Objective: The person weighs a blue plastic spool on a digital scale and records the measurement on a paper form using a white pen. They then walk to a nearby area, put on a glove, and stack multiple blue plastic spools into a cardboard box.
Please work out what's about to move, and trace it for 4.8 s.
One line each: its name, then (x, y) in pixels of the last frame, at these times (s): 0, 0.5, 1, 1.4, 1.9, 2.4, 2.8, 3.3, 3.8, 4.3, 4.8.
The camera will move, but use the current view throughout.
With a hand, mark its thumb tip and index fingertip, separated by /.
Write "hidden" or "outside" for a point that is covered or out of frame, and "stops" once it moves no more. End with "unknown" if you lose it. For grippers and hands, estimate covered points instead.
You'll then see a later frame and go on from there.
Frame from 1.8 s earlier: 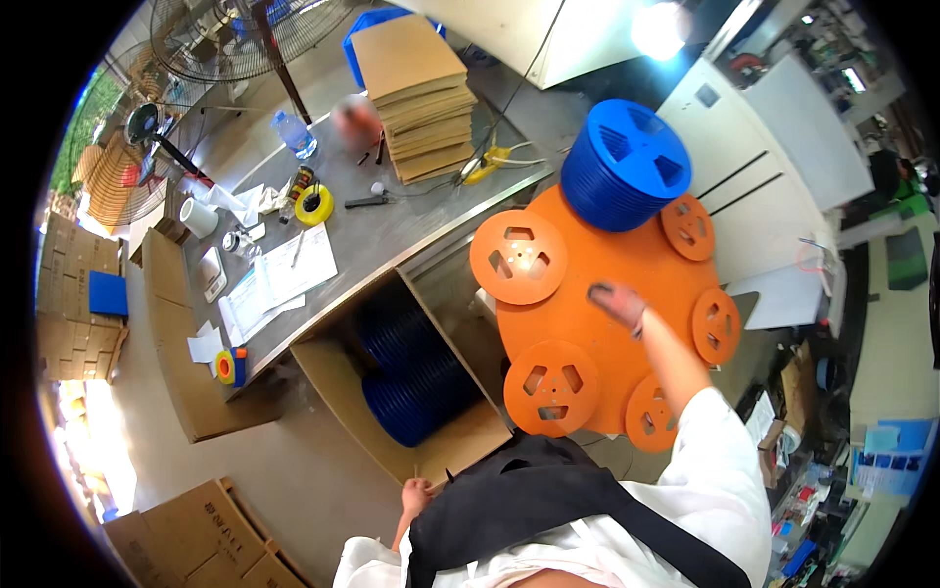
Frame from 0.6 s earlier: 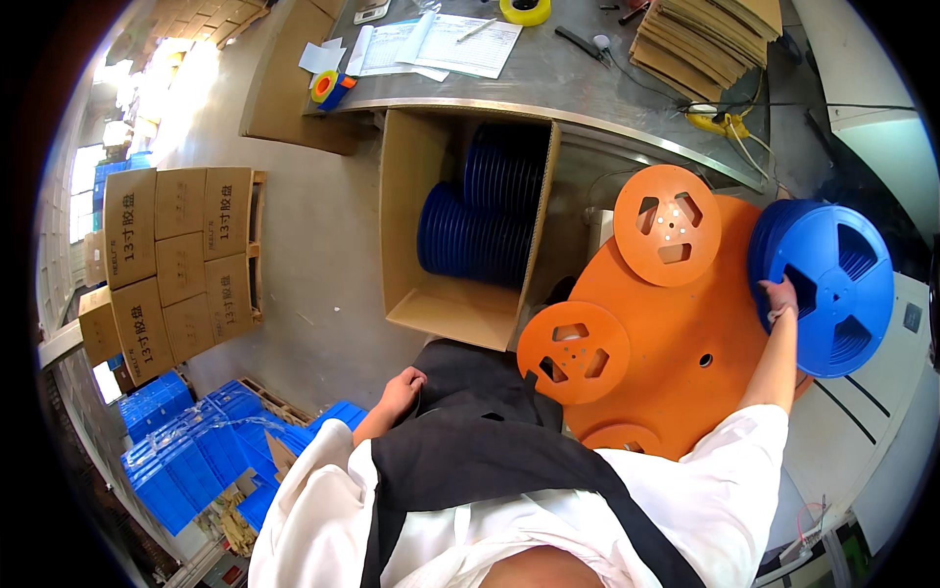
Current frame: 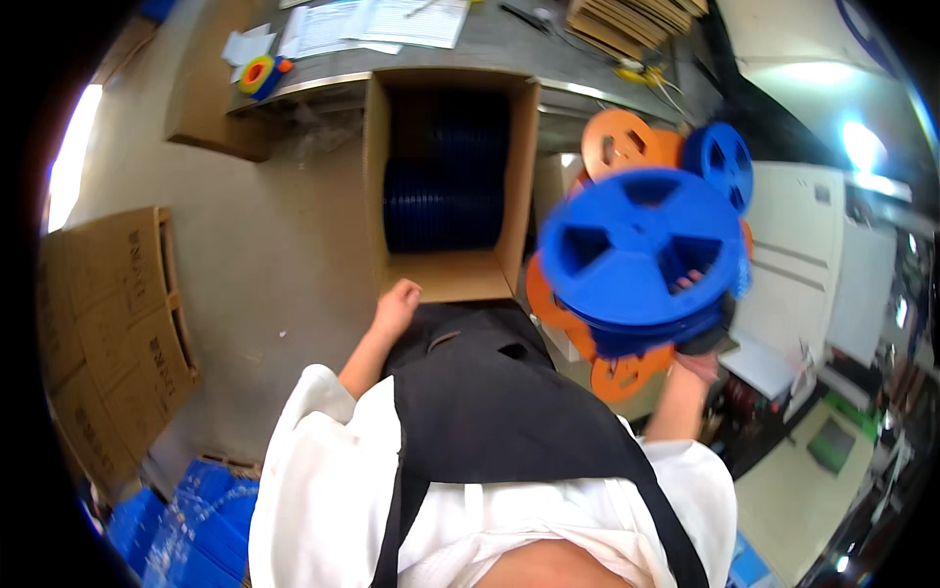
stack of blue plastic spools: (643, 259) (522, 273) (528, 287) (583, 298) (600, 291) (605, 271) (590, 266) (586, 287) (596, 294) (620, 298) (632, 311)
small bunch of blue plastic spools: hidden hidden (526, 268) (426, 192) (393, 168) (377, 148) (485, 207) (370, 175) (354, 181) (346, 187) (364, 182)
left hand: (419, 291)/(418, 291) (384, 303)/(408, 286) (406, 309)/(424, 298) (328, 266)/(345, 247) (283, 242)/(309, 211) (414, 278)/(412, 243) (432, 313)/(452, 286) (273, 247)/(278, 227) (300, 268)/(307, 240) (265, 275)/(270, 252) (298, 270)/(306, 234)
right hand: (729, 296)/(706, 271) (641, 362)/(621, 312) (664, 340)/(637, 299) (666, 348)/(641, 310) (693, 361)/(676, 324) (722, 367)/(708, 320) (699, 280)/(655, 232) (675, 318)/(654, 278) (688, 365)/(673, 323) (708, 404)/(713, 365) (708, 402)/(711, 368)

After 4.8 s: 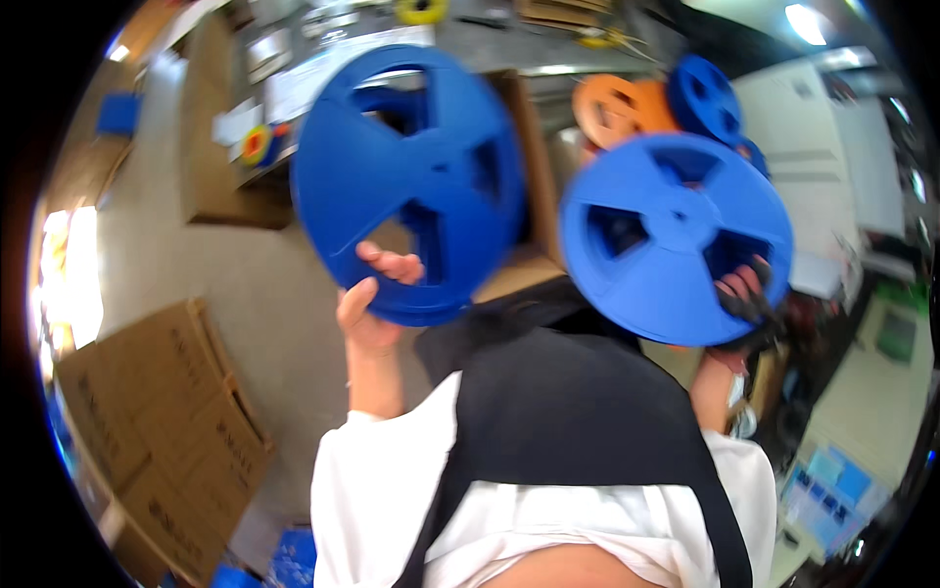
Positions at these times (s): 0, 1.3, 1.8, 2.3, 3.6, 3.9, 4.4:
stack of blue plastic spools: (677, 238) (641, 252) (639, 259) (656, 264) (663, 282) stops
small bunch of blue plastic spools: (411, 182) (469, 214) (454, 205) (439, 207) (425, 175) (431, 177) (418, 171)
left hand: (369, 280)/(368, 245) (401, 275)/(417, 257) (367, 275)/(384, 258) (442, 205)/(440, 199) (418, 175)/(413, 163) (427, 174)/(422, 162) (415, 166)/(407, 159)
right hand: (771, 295)/(763, 263) (709, 245)/(682, 222) (706, 260)/(681, 237) (716, 279)/(696, 256) (716, 300)/(698, 283) stops

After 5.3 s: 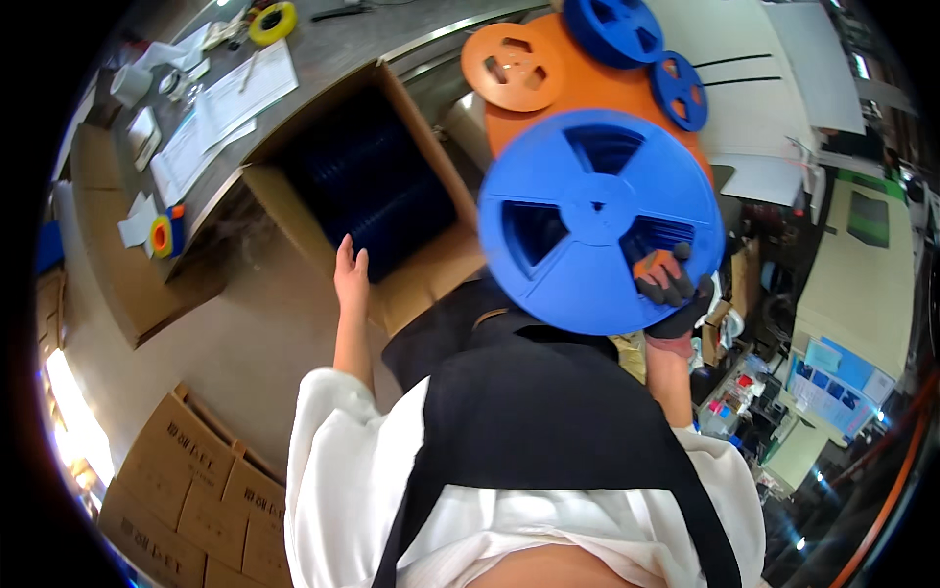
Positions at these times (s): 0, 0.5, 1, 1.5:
stack of blue plastic spools: (601, 220) (577, 220) (555, 242) (549, 259)
single blue plastic spool: (599, 215) (570, 221) (519, 221) (317, 268)
left hand: (362, 248)/(347, 233) (391, 223)/(375, 184) (501, 250)/(471, 201) (315, 297)/(376, 256)
right hand: (711, 283)/(686, 242) (717, 323)/(691, 267) (614, 330)/(571, 272) (628, 257)/(584, 222)

